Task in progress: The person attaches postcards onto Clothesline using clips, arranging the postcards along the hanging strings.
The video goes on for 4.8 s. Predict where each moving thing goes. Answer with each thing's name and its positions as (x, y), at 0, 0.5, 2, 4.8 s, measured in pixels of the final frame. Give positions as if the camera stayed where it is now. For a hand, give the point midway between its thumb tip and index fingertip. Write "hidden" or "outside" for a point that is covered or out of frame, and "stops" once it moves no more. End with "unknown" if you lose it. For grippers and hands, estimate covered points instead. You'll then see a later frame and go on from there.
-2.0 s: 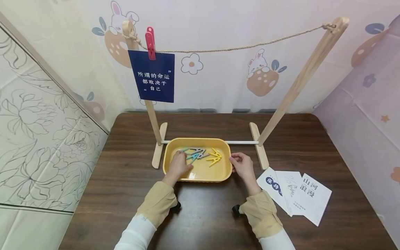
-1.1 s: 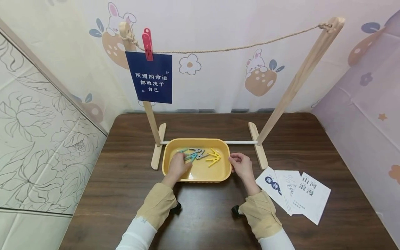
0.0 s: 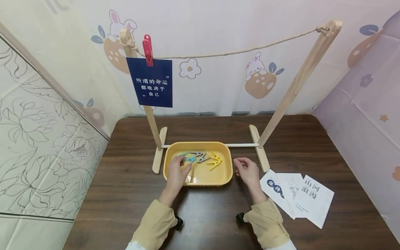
left hand: (195, 162) (195, 165) (193, 169) (195, 171)
right hand: (242, 161) (261, 165) (307, 186) unknown

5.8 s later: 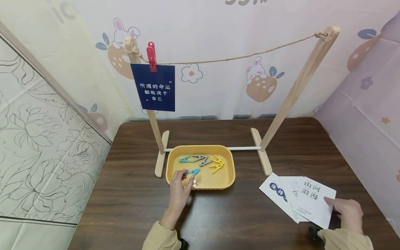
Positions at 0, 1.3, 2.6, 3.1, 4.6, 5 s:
light blue clothespin: (194, 172) (194, 165) (194, 143) (191, 132) (193, 78) (193, 66)
white postcard with black Chinese title: hidden (297, 176) (259, 158) (249, 149) (223, 123) (216, 116)
left hand: (197, 175) (196, 167) (197, 144) (193, 130) (198, 72) (197, 58)

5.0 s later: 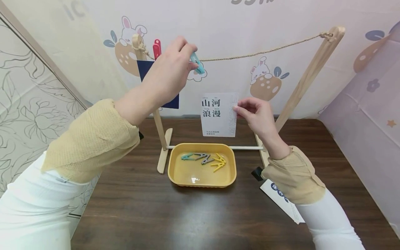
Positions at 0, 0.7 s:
light blue clothespin: (198, 64) (200, 50)
white postcard with black Chinese title: (219, 115) (210, 101)
left hand: (202, 57) (205, 41)
right hand: (242, 107) (233, 93)

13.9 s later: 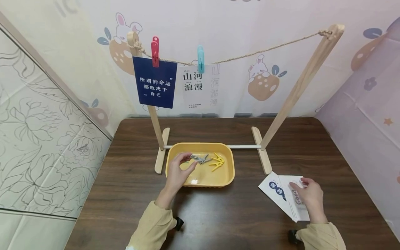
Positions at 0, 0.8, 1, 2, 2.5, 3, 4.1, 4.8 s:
gray clothespin: (197, 158) (196, 161) (196, 161) (198, 163) (199, 163) (203, 161) (212, 151) (220, 135)
white Good Luck postcard: (298, 198) (297, 198) (297, 198) (298, 199) (299, 199) hidden (289, 183) (280, 163)
left hand: (201, 159) (199, 162) (199, 162) (201, 164) (202, 164) (205, 162) (217, 153) (226, 136)
right hand: (305, 182) (310, 189) (310, 190) (310, 195) (315, 194) unknown

